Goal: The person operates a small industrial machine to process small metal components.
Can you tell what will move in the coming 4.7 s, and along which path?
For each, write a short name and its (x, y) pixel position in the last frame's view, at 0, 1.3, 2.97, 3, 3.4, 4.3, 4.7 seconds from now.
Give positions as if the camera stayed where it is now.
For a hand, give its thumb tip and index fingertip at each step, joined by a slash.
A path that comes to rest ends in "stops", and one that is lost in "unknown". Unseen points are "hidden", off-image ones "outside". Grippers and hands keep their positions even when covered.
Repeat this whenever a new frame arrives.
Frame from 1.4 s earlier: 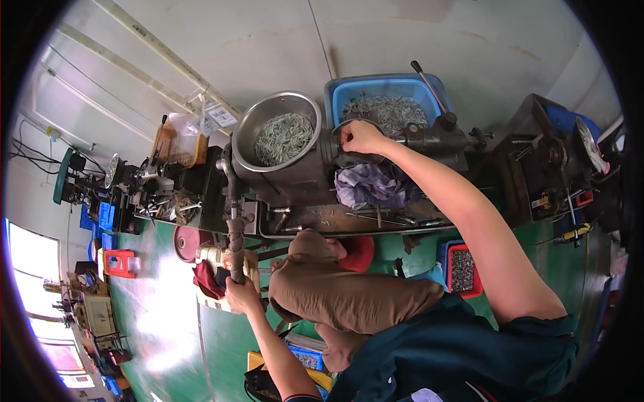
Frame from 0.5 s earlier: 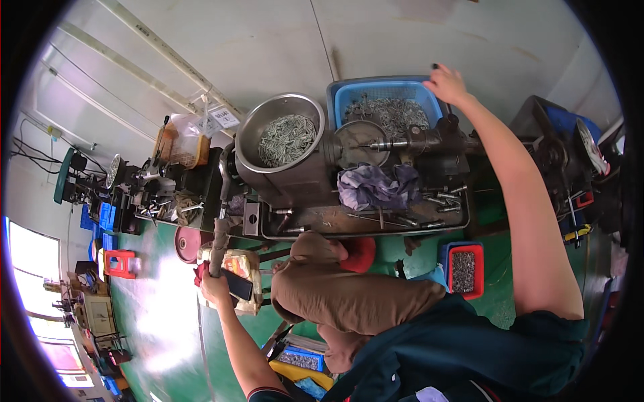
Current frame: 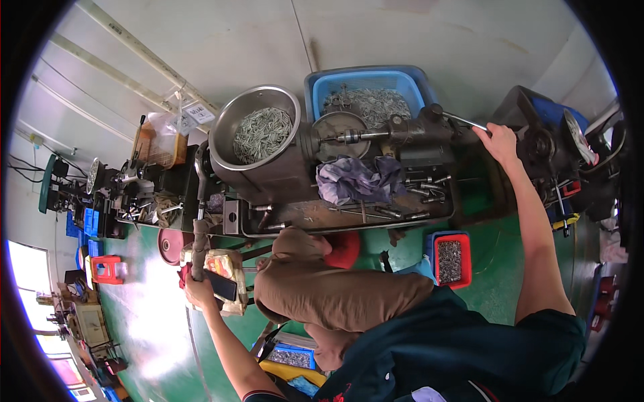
cloth-wrapped machine lever: (200, 237) (200, 236) (222, 235) stops
steel feed lever with black grip: (468, 123) (451, 91) (426, 77) stops
small metal pin: hidden hidden hidden hidden (252, 130) (321, 131) (319, 133)
left hand: (202, 274)/(194, 275) (199, 274)/(191, 275) (230, 279)/(226, 285) stops
right hand: (476, 127)/(493, 137) (426, 94)/(433, 82) (268, 132)/(265, 129) (268, 133)/(265, 129) (265, 137)/(262, 129) (331, 140)/(327, 133) (327, 141)/(324, 134)

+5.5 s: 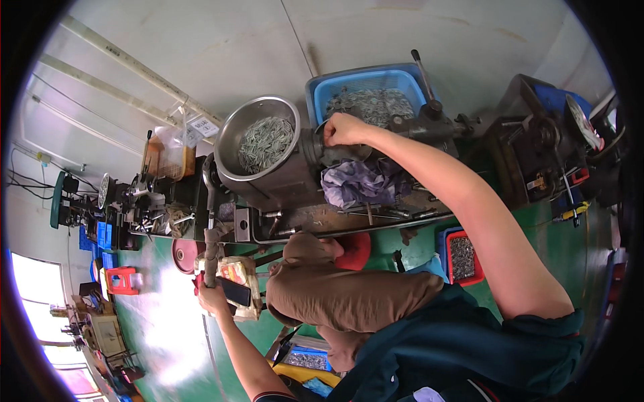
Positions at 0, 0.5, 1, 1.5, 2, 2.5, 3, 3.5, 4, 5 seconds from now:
cloth-wrapped machine lever: (211, 243) (212, 244) (213, 244) (212, 243) (214, 243) (216, 244) (230, 243) (230, 243) (230, 238) (230, 237)
steel feed lever with black grip: (423, 74) (442, 87) (468, 119) (466, 119) (456, 92) (414, 74) stops
left hand: (215, 281)/(207, 282) (216, 281)/(207, 282) (215, 281)/(208, 283) (215, 281)/(205, 279) (216, 282)/(208, 281) (220, 283)/(213, 285) (242, 286)/(235, 291) (241, 285)/(235, 291) (241, 279)/(233, 284) (240, 275)/(235, 278)
right hand: (330, 142)/(331, 139) (434, 77)/(443, 76) (478, 124)/(497, 135) (477, 125)/(496, 137) (452, 91)/(460, 82) (337, 145)/(334, 141) (332, 146)/(330, 142) (345, 151)/(354, 135) (362, 171)/(371, 166) (363, 163)/(372, 159)

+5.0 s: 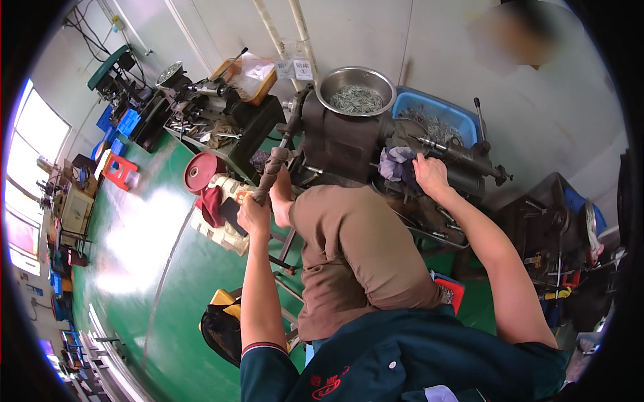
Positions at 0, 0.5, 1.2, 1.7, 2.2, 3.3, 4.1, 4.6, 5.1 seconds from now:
right hand: (415, 162)/(422, 163) (415, 164)/(423, 165) (409, 163)/(416, 166) (407, 162)/(414, 165) (408, 163)/(414, 166) (418, 156)/(426, 157) (423, 152)/(431, 151) stops

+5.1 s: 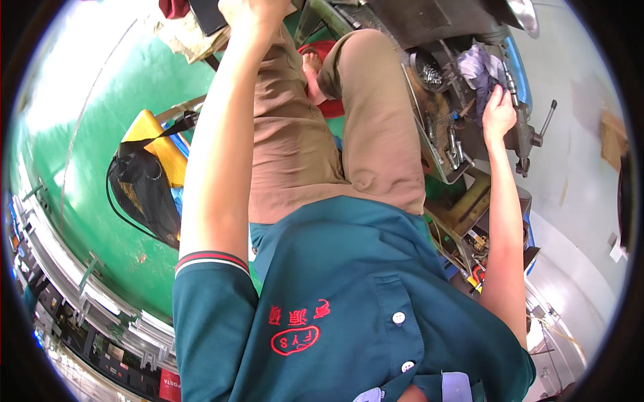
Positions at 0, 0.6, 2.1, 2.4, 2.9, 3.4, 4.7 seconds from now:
small metal pin: hidden hidden outside (506, 38) (484, 33) (469, 33) (468, 35)
left hand: outside (263, 0)/outside outside outside outside stops
right hand: (497, 84)/(498, 91) (484, 88)/(488, 92) outside (518, 44)/(517, 47) (499, 46)/(498, 42) (483, 47)/(481, 39) (479, 46)/(478, 41)

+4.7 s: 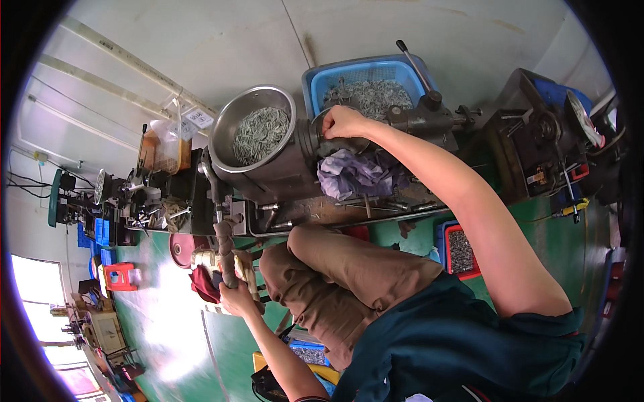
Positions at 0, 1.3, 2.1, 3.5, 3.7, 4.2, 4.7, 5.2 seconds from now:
cloth-wrapped machine lever: (224, 238) (207, 237) (208, 238) (214, 238) (223, 237) stops
steel feed lever with black grip: (414, 65) (424, 67) (469, 111) (412, 65) stops
left hand: (235, 278)/(231, 287) (210, 278)/(201, 274) (212, 275)/(204, 277) (219, 279)/(211, 281) (232, 279)/(225, 284) (238, 280)/(231, 285) stops
right hand: (330, 137)/(327, 133) (406, 67)/(416, 66) (478, 118)/(497, 129) (329, 136)/(327, 132) (328, 137)/(326, 134) (310, 83)/(312, 79) (273, 121)/(272, 122) (325, 108)/(329, 107)

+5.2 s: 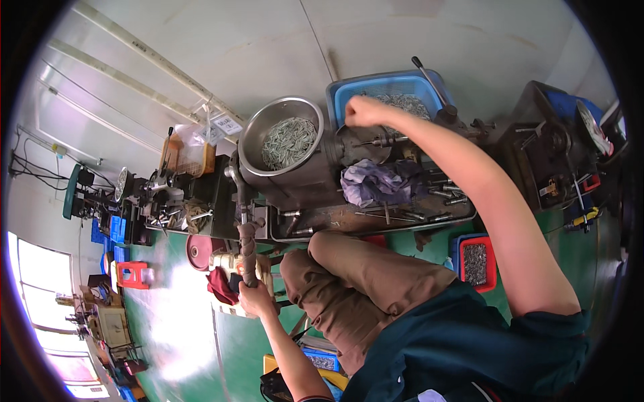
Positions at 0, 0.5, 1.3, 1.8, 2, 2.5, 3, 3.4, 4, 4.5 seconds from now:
cloth-wrapped machine lever: (248, 239) (247, 239) (248, 238) (230, 239) (230, 239) (229, 240) (230, 238) (230, 240) (229, 240) (247, 239)
steel feed lever with black grip: (429, 80) (429, 80) (429, 80) (429, 80) (430, 80) (483, 118) (482, 123) (480, 123) (434, 80) (434, 80)
small metal pin: (347, 122) (349, 140) (345, 143) stops
left hand: (257, 281)/(249, 285) (255, 278)/(249, 286) (255, 278)/(249, 286) (230, 275)/(223, 276) (230, 275)/(223, 276) (231, 278)/(222, 276) (230, 279)/(221, 274) (230, 279)/(222, 274) (229, 278)/(222, 278) (256, 281)/(249, 285)
right hand: (350, 120)/(353, 118) (353, 145)/(353, 143) (352, 147)/(350, 144) (359, 125)/(362, 121) (407, 89)/(413, 82) (491, 121)/(506, 128) (492, 130)/(510, 141) (491, 130)/(508, 141) (361, 137)/(361, 133) (352, 148)/(349, 144)

